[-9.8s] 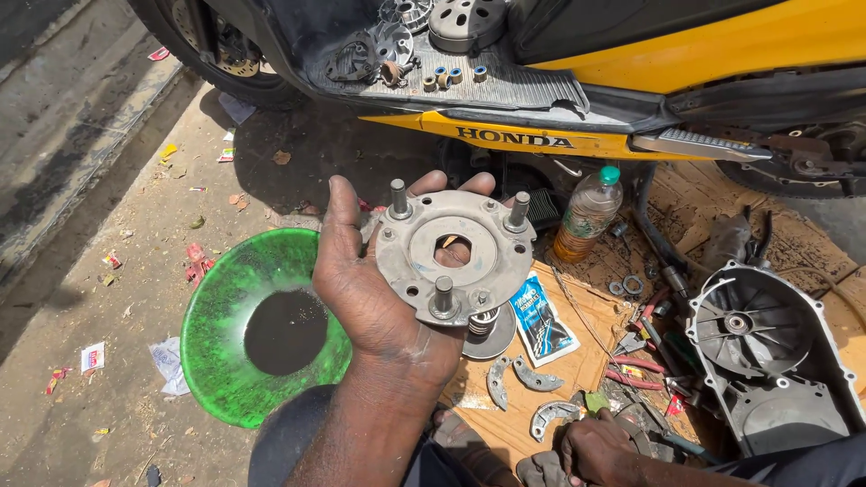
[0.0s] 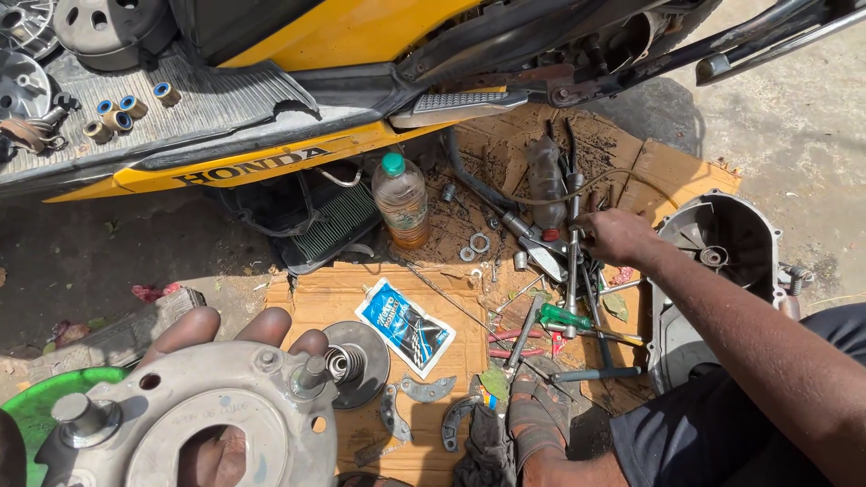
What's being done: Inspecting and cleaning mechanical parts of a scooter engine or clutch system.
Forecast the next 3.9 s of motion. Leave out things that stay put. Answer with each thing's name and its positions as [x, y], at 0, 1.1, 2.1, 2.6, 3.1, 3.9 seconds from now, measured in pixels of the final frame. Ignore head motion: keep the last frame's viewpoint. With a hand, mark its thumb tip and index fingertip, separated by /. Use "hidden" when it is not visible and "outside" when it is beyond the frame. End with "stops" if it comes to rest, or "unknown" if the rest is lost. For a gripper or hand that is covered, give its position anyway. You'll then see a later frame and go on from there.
round metal clutch plate with three pins: [210, 444] [189, 430] [231, 425] outside outside outside
left hand: [217, 444]/[261, 382] [191, 338]/[267, 309] [123, 429]/[245, 368] outside/[111, 336] outside/[16, 465] outside
right hand: [588, 245]/[572, 230] [566, 247]/[572, 231] [526, 252]/[533, 252] [435, 318]/[455, 325] unknown

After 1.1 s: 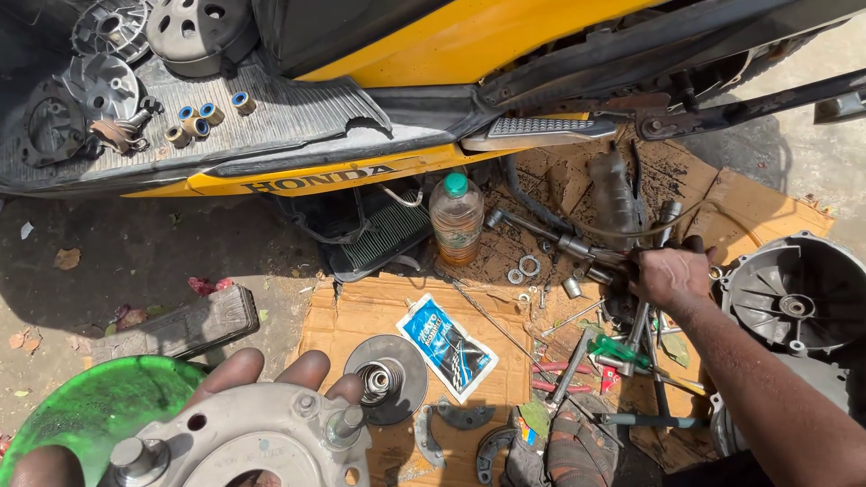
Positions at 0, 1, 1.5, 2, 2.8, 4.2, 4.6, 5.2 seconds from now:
round metal clutch plate with three pins: [250, 463] [302, 485] outside outside outside hidden hidden outside
blue and white grease pouch: [447, 348] [447, 348] [447, 348] [447, 348] [447, 348] [444, 341] [436, 328] [455, 352]
left hand: [259, 367]/[330, 335] [198, 479]/[318, 421] outside/[208, 414] outside outside unknown
right hand: [631, 281]/[639, 265] [582, 279]/[590, 280] [488, 348]/[508, 357] unknown

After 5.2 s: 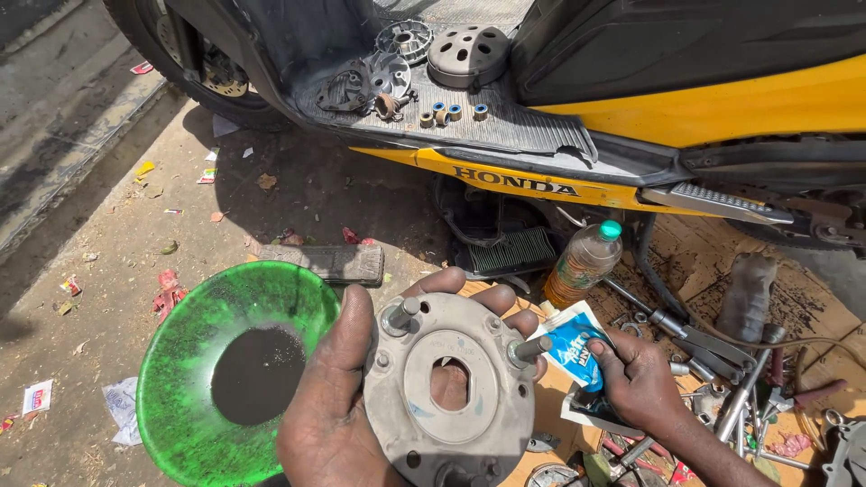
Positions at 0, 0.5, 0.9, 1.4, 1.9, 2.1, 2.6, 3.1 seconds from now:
round metal clutch plate with three pins: [449, 387] [460, 413] [459, 425] [453, 444] [452, 451] [452, 449] [462, 443] [465, 438]
blue and white grease pouch: [585, 363] [612, 409] [589, 404] [609, 443] [596, 445] [617, 421] [652, 403] [676, 417]
left hand: [333, 389]/[449, 370] [344, 316]/[463, 303] [339, 336]/[458, 316] [328, 345]/[454, 322] [334, 358]/[457, 333] [330, 354]/[454, 330] [337, 352]/[460, 321] [350, 345]/[461, 320]
right hand: [591, 344]/[590, 358] [605, 433]/[589, 385] [599, 415]/[588, 422] [624, 432]/[612, 436] [598, 476]/[581, 421] [617, 442]/[620, 456] [650, 418]/[646, 425] [674, 407]/[662, 403]

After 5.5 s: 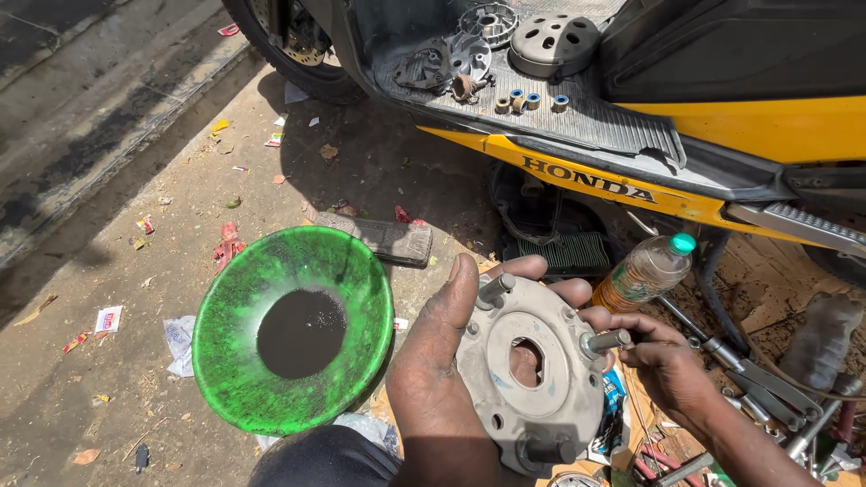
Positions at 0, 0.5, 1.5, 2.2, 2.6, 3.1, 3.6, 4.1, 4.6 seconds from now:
round metal clutch plate with three pins: hidden [608, 427] outside [693, 444] outside [649, 467] [696, 464] [664, 435] [647, 475]
right hand: [630, 360]/[610, 326] outside/[649, 464] [796, 405]/[734, 366] outside/[707, 427] [808, 429]/[755, 379] [694, 433]/[744, 477] [739, 456]/[704, 405] [668, 447]/[651, 416] unknown

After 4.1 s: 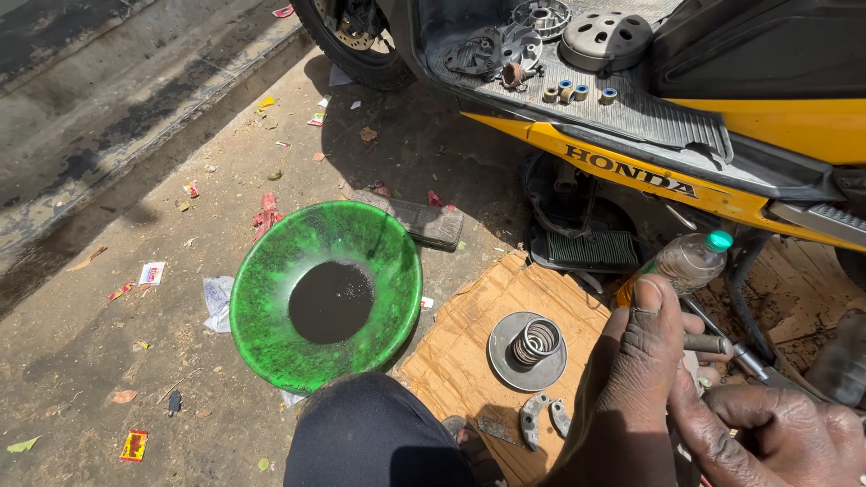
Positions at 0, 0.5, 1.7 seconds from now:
round metal clutch plate with three pins: [690, 379] [672, 411] [625, 353]
left hand: [635, 278]/[690, 333] [585, 270]/[685, 317] [550, 235]/[646, 272]

